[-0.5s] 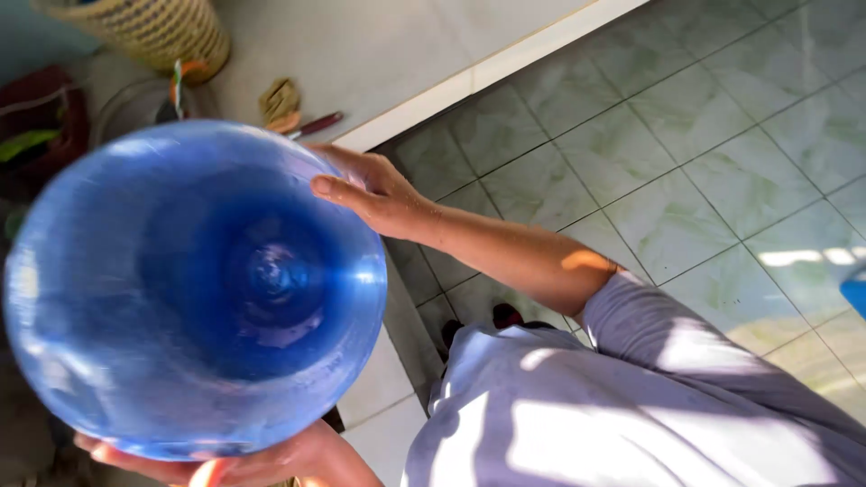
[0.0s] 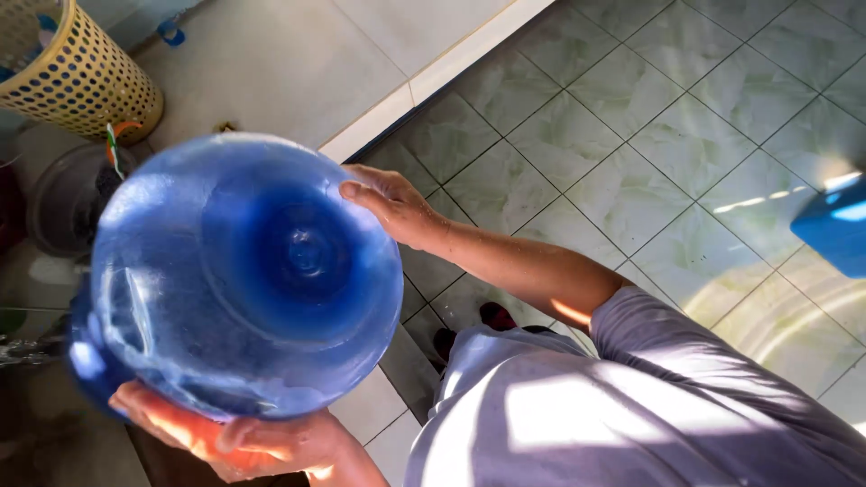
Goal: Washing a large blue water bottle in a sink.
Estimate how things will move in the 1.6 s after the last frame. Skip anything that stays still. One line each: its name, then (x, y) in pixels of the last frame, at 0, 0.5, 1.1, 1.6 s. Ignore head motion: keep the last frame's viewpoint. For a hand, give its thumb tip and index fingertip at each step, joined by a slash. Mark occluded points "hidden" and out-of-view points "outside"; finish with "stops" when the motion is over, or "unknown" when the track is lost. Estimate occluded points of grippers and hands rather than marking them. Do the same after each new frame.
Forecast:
large blue water bottle: (244, 277) (193, 218) (299, 129) (340, 137)
left hand: (222, 435)/(120, 399) (213, 465)/(159, 389) (319, 290)/(218, 219) (324, 274)/(236, 213)
right hand: (342, 188)/(318, 174) (379, 131)/(332, 154) (422, 173)/(394, 148) (424, 167)/(423, 143)

